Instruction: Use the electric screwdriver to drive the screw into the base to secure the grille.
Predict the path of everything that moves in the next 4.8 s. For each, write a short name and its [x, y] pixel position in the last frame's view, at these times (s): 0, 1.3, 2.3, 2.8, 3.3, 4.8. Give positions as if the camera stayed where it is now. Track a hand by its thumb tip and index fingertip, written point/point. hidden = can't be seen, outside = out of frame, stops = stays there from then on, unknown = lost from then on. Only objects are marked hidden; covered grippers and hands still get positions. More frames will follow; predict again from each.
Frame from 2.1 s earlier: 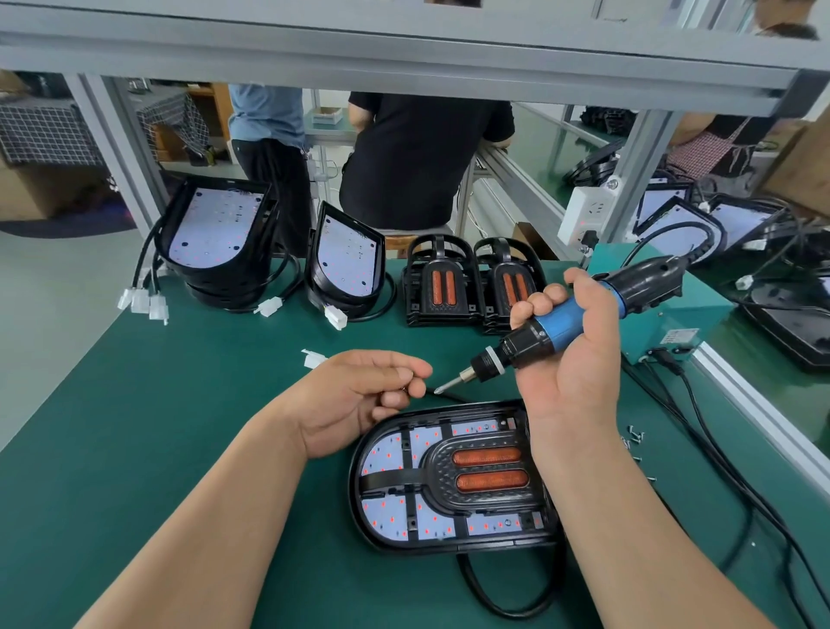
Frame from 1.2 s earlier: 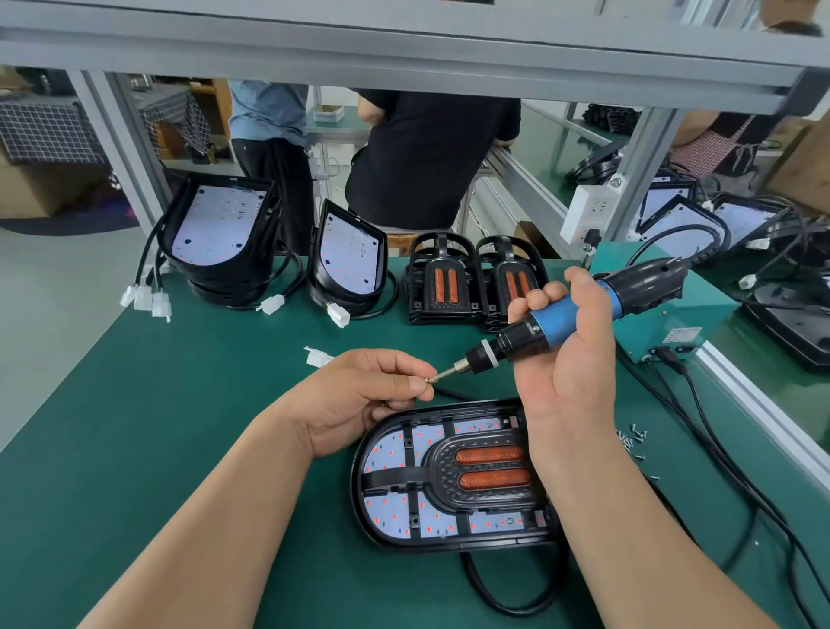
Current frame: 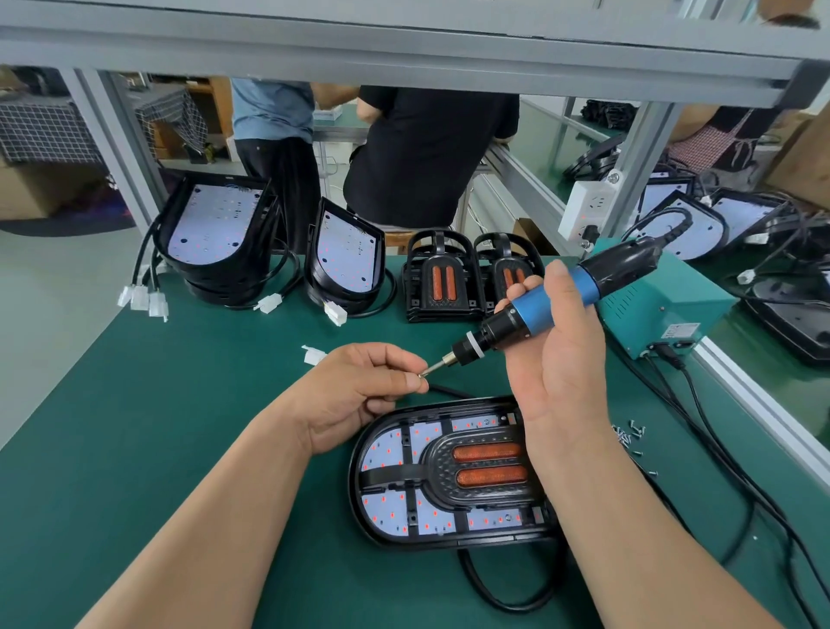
blue and black electric screwdriver: [537, 309] [517, 295] [485, 312] [494, 311] [488, 333] [532, 320]
small silver screw: [421, 376] [411, 431] [399, 441] [400, 444] hidden hidden
left hand: [419, 389]/[423, 374] [405, 410]/[416, 409] [407, 409]/[413, 411] [406, 411]/[413, 413] [408, 414]/[407, 420] [393, 339]/[398, 353]
right hand: [547, 267]/[546, 273] [481, 293]/[482, 266] [429, 331]/[428, 302] [440, 329]/[434, 283] [424, 350]/[425, 331] [534, 277]/[532, 286]

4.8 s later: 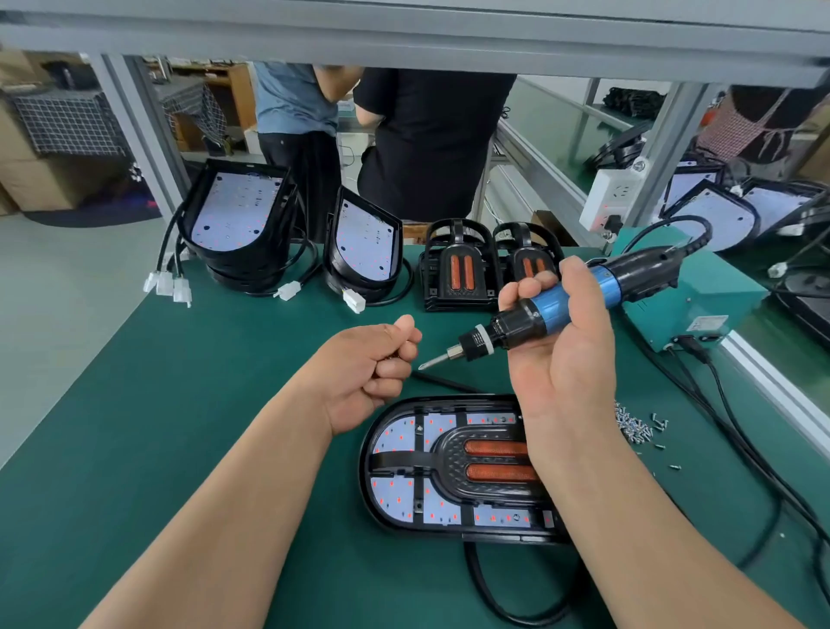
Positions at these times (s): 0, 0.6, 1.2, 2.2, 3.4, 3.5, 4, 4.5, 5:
black lamp base with grille and orange reflectors: [466, 468] [466, 468] [466, 468] [466, 468] [466, 468] [466, 468] [466, 468] [469, 469] [459, 423]
small silver screw: hidden [427, 355] [429, 354] [429, 354] [431, 347] [428, 348] [435, 350] [435, 360] [429, 421]
left hand: [411, 326]/[416, 340] [422, 360]/[432, 356] [425, 363]/[432, 356] [424, 364]/[430, 352] [423, 361]/[424, 345] [421, 362]/[422, 346] [425, 353]/[430, 351] [426, 404]/[431, 404] [415, 382]/[414, 384]
right hand: [557, 263]/[555, 273] [575, 260]/[575, 267] [568, 262]/[575, 266] [565, 257]/[574, 260] [551, 271]/[565, 275] [543, 270]/[557, 274] [555, 278]/[556, 280] [565, 263]/[570, 267] [528, 269]/[534, 253]

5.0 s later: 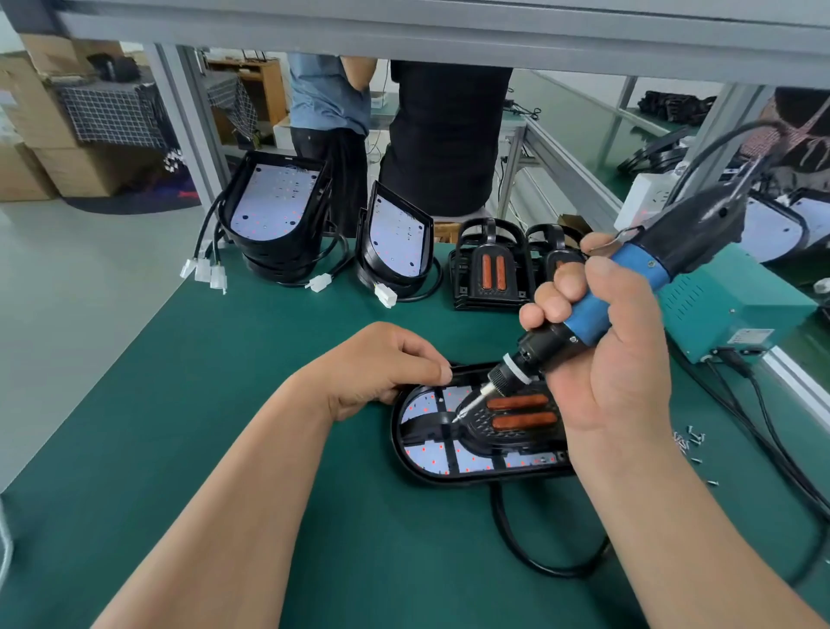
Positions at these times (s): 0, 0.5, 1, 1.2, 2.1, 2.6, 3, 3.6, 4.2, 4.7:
blue and black electric screwdriver: [593, 311] [586, 284] [571, 291] [563, 297] [584, 285] [609, 315] [611, 314] [601, 309] [589, 309] [590, 307]
small silver screw: [456, 419] [462, 443] [458, 454] [457, 457] [451, 468] hidden hidden hidden hidden hidden
left hand: [446, 379]/[444, 381] [447, 376]/[446, 378] [446, 377]/[447, 380] [447, 377]/[448, 380] [450, 379]/[446, 385] [425, 348]/[441, 348] [435, 340]/[454, 346] [440, 355]/[448, 348] stops
right hand: [575, 269]/[582, 253] [529, 296]/[531, 267] [519, 306]/[513, 275] [508, 316]/[498, 276] [535, 289]/[530, 266] [602, 267]/[609, 261] [602, 269]/[609, 266] [625, 260]/[614, 270] [614, 263]/[603, 274] [628, 259]/[605, 270]

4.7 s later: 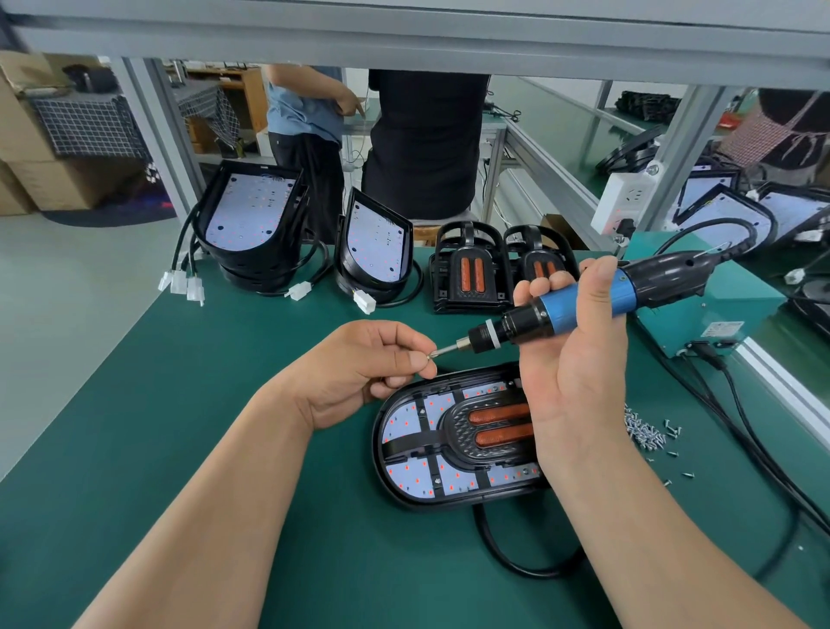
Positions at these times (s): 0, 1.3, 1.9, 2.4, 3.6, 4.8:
blue and black electric screwdriver: [562, 307] [591, 303] [658, 318] [658, 323] [643, 309] [775, 302]
black lamp base with grille and orange reflectors: [468, 434] [471, 434] [454, 427] [443, 412] stops
small silver screw: [429, 357] [453, 348] [513, 402] [518, 432] [521, 449] hidden
left hand: [421, 363]/[429, 356] [431, 378]/[437, 375] [416, 384]/[430, 370] [411, 374]/[419, 363] stops
right hand: [595, 259]/[575, 270] [598, 266]/[595, 271] [652, 273]/[651, 274] [631, 290]/[637, 268] [575, 324]/[592, 301] [793, 237]/[753, 256]

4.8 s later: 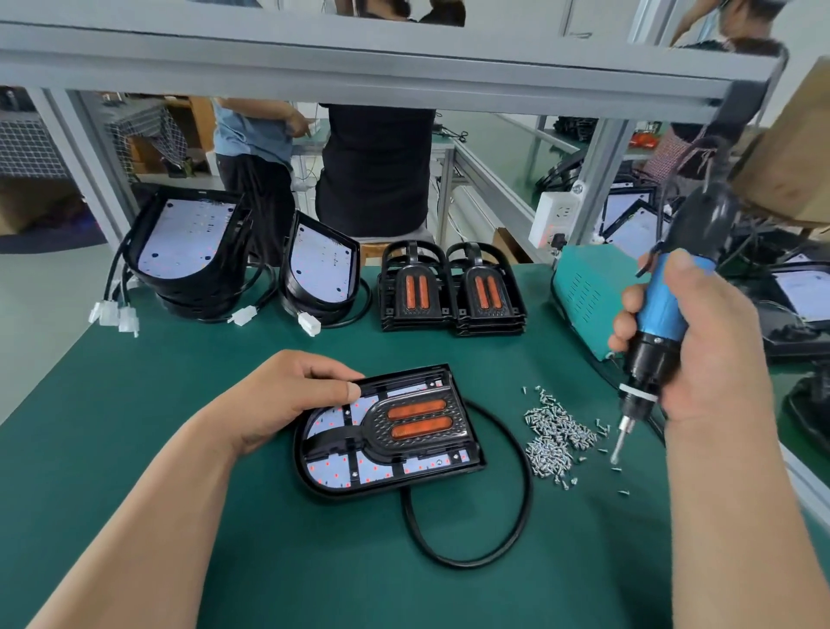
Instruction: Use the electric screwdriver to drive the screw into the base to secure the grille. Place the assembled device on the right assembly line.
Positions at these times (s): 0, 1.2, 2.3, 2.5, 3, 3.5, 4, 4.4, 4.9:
blue and black electric screwdriver: [664, 309] [604, 368] [621, 383] stops
black lamp base with grille and orange reflectors: [388, 429] [388, 430] [385, 427] [387, 425] [389, 394] [415, 343] [480, 297] [632, 230] outside
left hand: [357, 394]/[367, 386] [355, 380]/[365, 386] [332, 382]/[302, 392] [330, 385]/[329, 401] [363, 365]/[322, 391] [376, 333]/[338, 371] [338, 313]/[384, 353] [346, 326]/[380, 362] [350, 328]/[376, 363]
right hand: [672, 252]/[647, 269] [592, 389]/[618, 374] [440, 414]/[450, 359] [440, 404]/[450, 359] [463, 342]/[454, 338] [435, 358]/[430, 340] [519, 307]/[512, 262] [662, 267]/[655, 231] outside

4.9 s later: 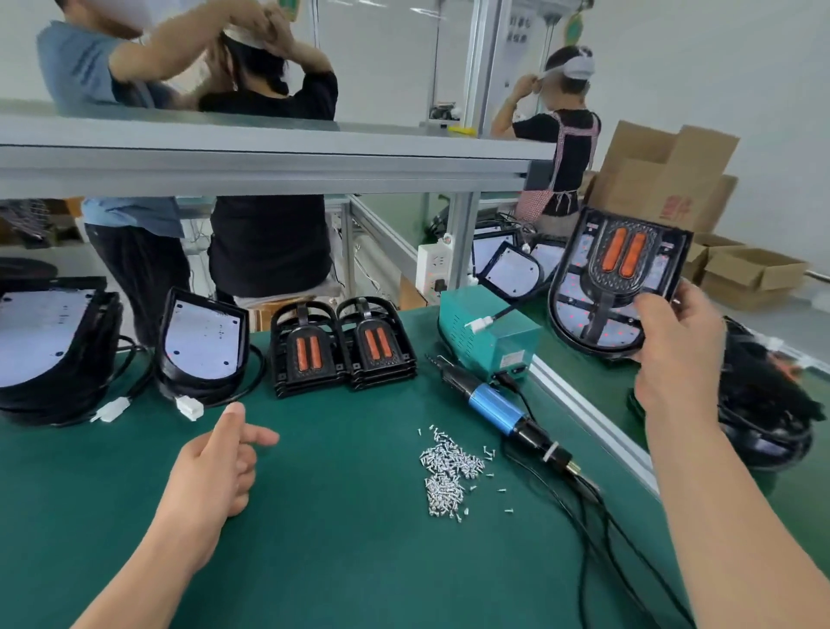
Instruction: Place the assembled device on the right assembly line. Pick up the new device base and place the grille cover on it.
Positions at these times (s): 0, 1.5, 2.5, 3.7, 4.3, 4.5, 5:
black lamp base with white LED panel and cable: [202, 341] [202, 341] [202, 341] [204, 332] [219, 337] [225, 401] [303, 482]

